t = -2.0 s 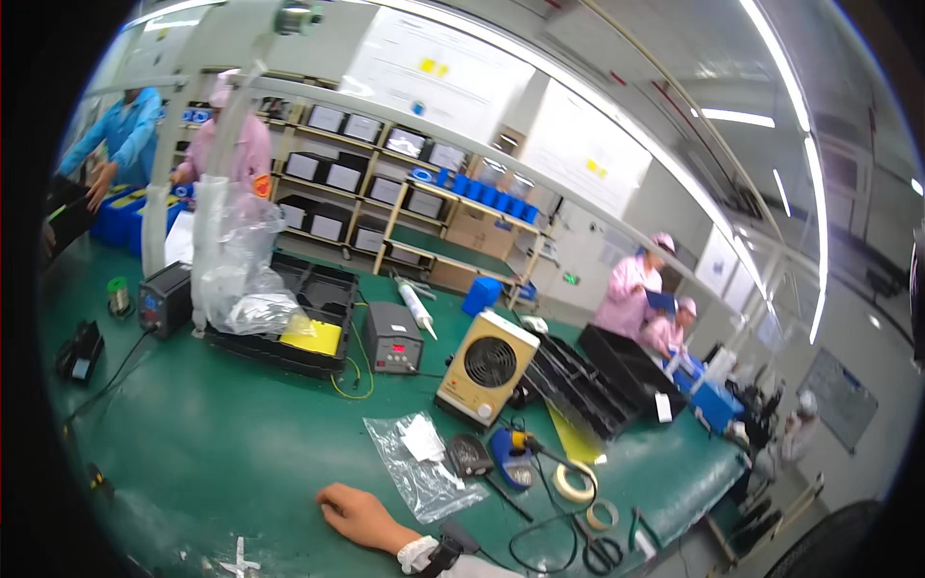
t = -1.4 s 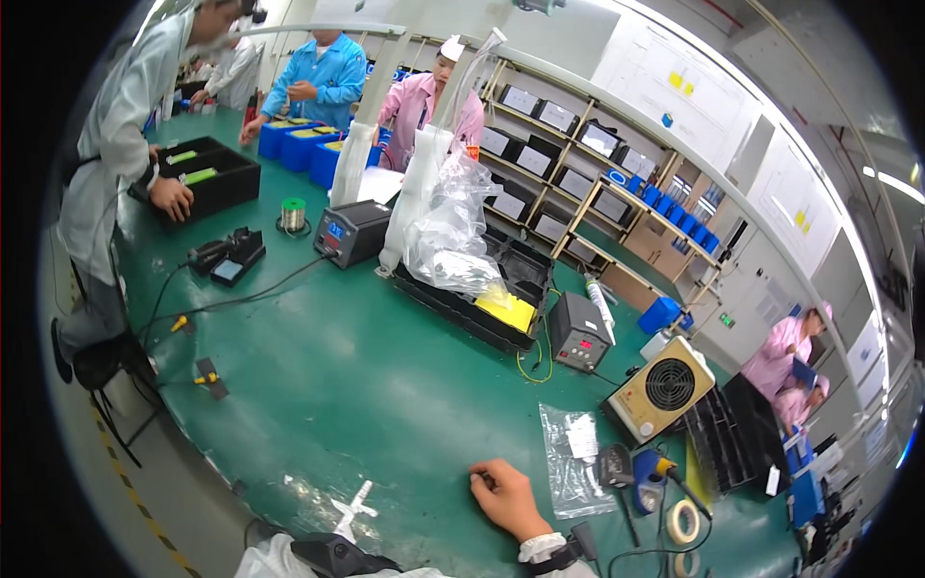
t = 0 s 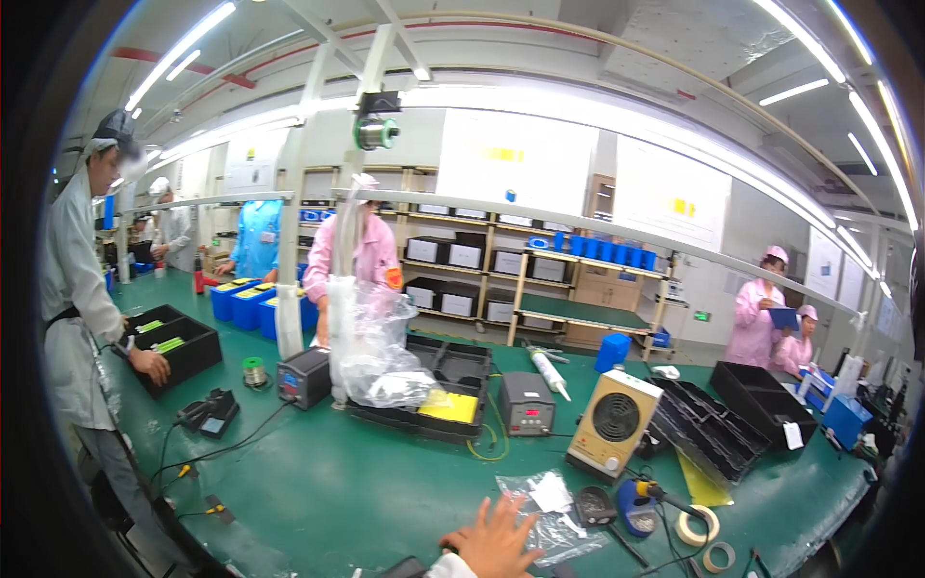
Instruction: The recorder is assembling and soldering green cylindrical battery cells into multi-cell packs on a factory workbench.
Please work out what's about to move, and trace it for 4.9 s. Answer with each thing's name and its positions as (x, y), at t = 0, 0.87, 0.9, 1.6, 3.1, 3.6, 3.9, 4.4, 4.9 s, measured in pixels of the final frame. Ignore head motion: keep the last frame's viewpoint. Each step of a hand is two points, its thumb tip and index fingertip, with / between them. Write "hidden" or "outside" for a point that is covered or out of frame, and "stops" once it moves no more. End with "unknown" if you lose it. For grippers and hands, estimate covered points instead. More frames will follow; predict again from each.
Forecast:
green battery cell pack: hidden hidden hidden hidden (261, 475) (296, 493) (297, 492) (323, 493) (418, 534)
left hand: (536, 545)/(534, 514) (451, 521)/(446, 513) (443, 516)/(441, 511) (442, 531)/(433, 504) (419, 570)/(421, 549) (283, 558)/(289, 560) (286, 537)/(267, 503) (270, 518)/(272, 518) (270, 523)/(268, 523)
right hand: (436, 555)/(437, 547) (464, 549)/(467, 541) (461, 547)/(464, 539) (450, 548)/(453, 544) (320, 523)/(339, 491) (288, 544)/(325, 511) (290, 541)/(309, 514) (318, 517)/(356, 497) (449, 528)/(439, 527)

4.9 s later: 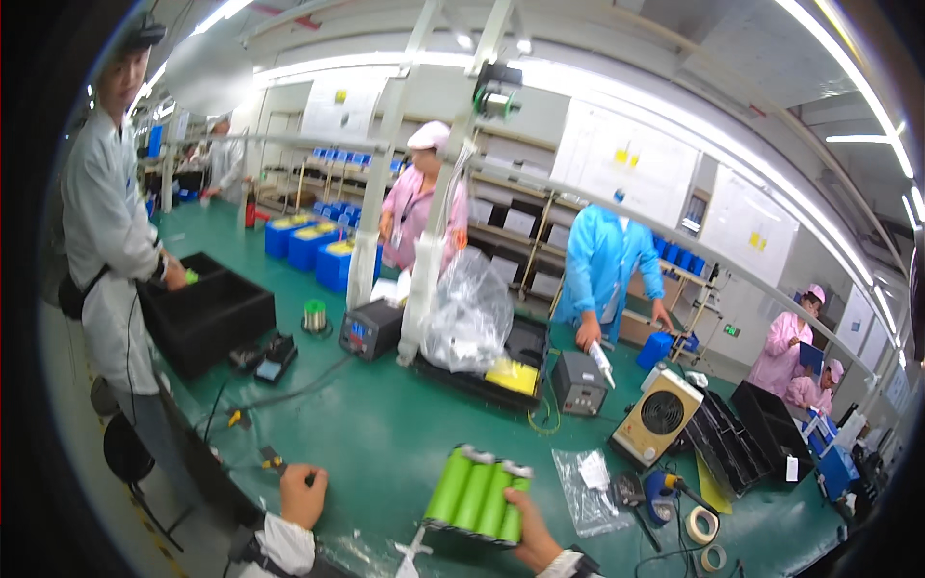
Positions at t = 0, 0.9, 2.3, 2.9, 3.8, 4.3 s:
green battery cell pack: (478, 496) (533, 527) hidden hidden hidden (556, 516)
left hand: (322, 475)/(318, 475) (317, 473)/(317, 479) (467, 342)/(470, 348) (442, 348)/(439, 346) (457, 314)/(458, 322) (488, 416)/(492, 412)
right hand: (506, 492)/(491, 489) (525, 564)/(543, 528) unknown

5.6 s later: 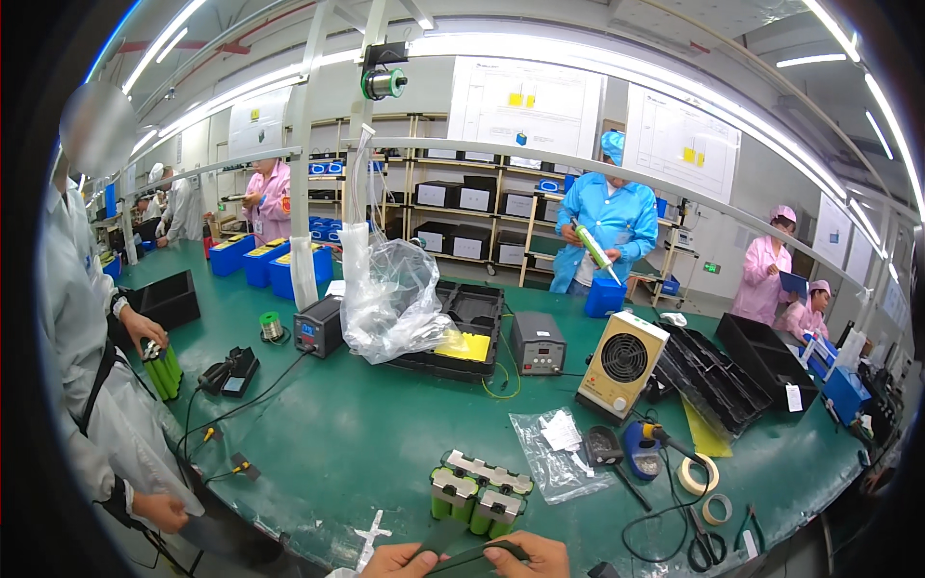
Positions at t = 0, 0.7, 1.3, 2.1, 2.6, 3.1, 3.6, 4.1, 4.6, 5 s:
dark green insulation strip: (465, 556) (486, 563) (505, 568) outside outside outside outside outside outside outside
dark green insulation strip: (465, 564) hidden hidden hidden hidden hidden hidden hidden hidden outside
left hand: (435, 554)/(451, 563) (393, 301)/(383, 290) outside/(498, 558) outside outside outside outside outside outside outside
right hand: (488, 553)/(494, 555) (593, 501)/(591, 509) (505, 563)/(502, 564) outside outside outside outside outside outside outside

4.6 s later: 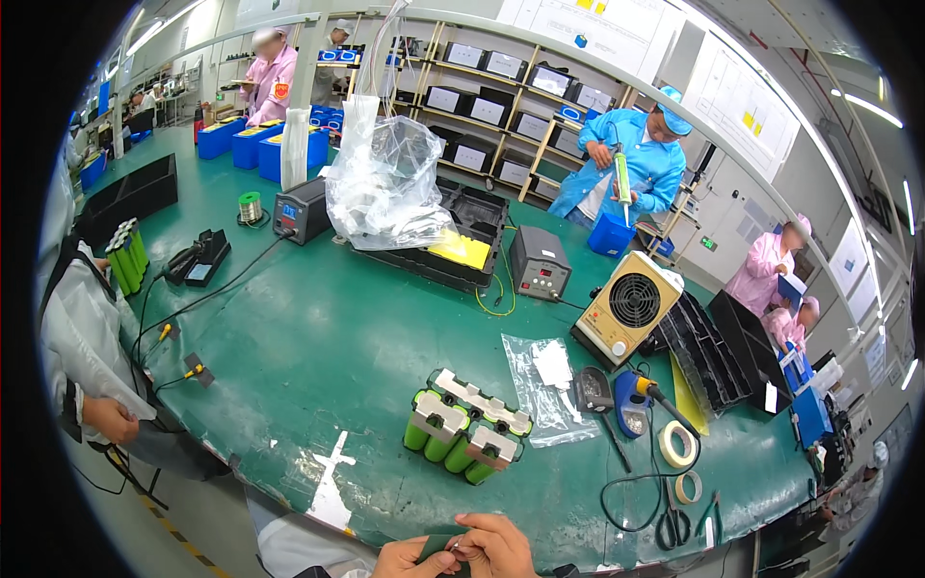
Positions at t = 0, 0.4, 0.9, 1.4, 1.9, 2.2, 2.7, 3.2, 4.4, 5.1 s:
dark green insulation strip: (441, 549) (428, 542) (433, 539) (412, 539) (386, 536) (354, 499) (364, 507) (366, 506) (366, 509) (356, 488)
dark green insulation strip: hidden (411, 527) (423, 536) (398, 531) (367, 529) (340, 497) (352, 501) (354, 502) (354, 506) (340, 486)
white backing paper strip: (454, 549) (430, 543) (436, 549) (420, 555) (440, 558) (602, 469) (594, 451) (596, 451) (591, 445) (582, 450)
left hand: (448, 551)/(456, 560) (419, 523)/(443, 536) (436, 537)/(451, 548) (406, 514)/(429, 515) (340, 482)/(374, 483) (323, 456)/(348, 456) (333, 463)/(363, 470) (337, 462)/(367, 470) (336, 464)/(367, 472) (340, 464)/(362, 465)
right hand: (462, 542)/(463, 539) (450, 554)/(461, 545) (454, 542)/(457, 530) (458, 570)/(454, 562) (490, 573)/(496, 569) (610, 488)/(612, 470) (606, 477)/(609, 468) (613, 476)/(616, 465) (608, 466)/(610, 459) (582, 468)/(586, 463)

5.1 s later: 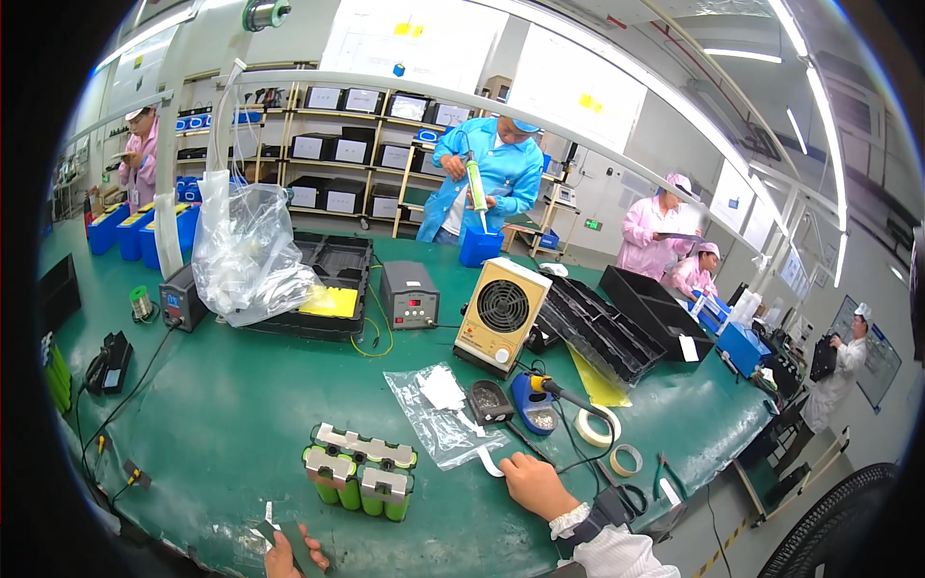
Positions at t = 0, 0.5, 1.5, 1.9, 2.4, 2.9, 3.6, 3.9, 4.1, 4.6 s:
dark green insulation strip: (301, 552) (299, 549) (304, 555) (305, 554) (305, 554) (307, 554) (313, 557) (308, 560) (333, 566) (334, 561)
dark green insulation strip: (286, 553) (284, 552) (288, 556) (288, 555) (288, 555) (294, 556) (298, 558) (293, 561) (325, 568) (319, 564)
white backing paper strip: (488, 462) (488, 458) (488, 462) (489, 462) (479, 450) (479, 455) (461, 440) stops
left hand: (277, 534)/(297, 529) (276, 532)/(298, 529) (280, 535)/(303, 536) (279, 535)/(300, 533) (280, 533)/(301, 531) (280, 533)/(302, 532) (285, 535)/(306, 530) (282, 534)/(305, 531) (299, 533)/(320, 522) (292, 528)/(308, 516)
right hand: (506, 476)/(508, 471) (505, 477)/(500, 468) (510, 481)/(504, 472) (511, 480)/(507, 472) (490, 466)/(498, 452) (508, 481)/(512, 470) (503, 483)/(510, 473) (478, 490)/(485, 467) (504, 492)/(509, 478) outside

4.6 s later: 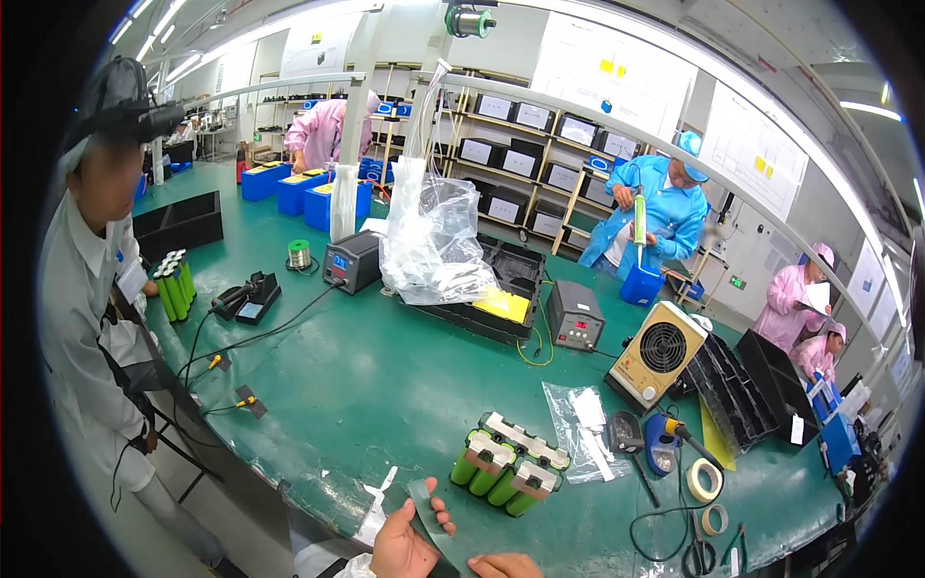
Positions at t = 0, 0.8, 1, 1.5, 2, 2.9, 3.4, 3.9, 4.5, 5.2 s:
dark green insulation strip: (437, 535) (482, 522) (485, 519) (488, 518) (494, 508) (500, 482) stops
dark green insulation strip: (419, 533) (405, 532) (405, 530) (413, 518) (409, 504) (426, 453) (427, 450) stops
left hand: (410, 495)/(429, 488) (424, 501)/(429, 498) (423, 495)/(430, 498) (446, 502)/(441, 498) (444, 493)/(439, 485) (455, 460)/(450, 459) (457, 454)/(453, 453) stops
right hand: outside/(475, 565) (540, 537)/(533, 540) (538, 535)/(530, 538) (544, 523)/(554, 510) (546, 525)/(548, 521) (549, 509)/(551, 504) stops

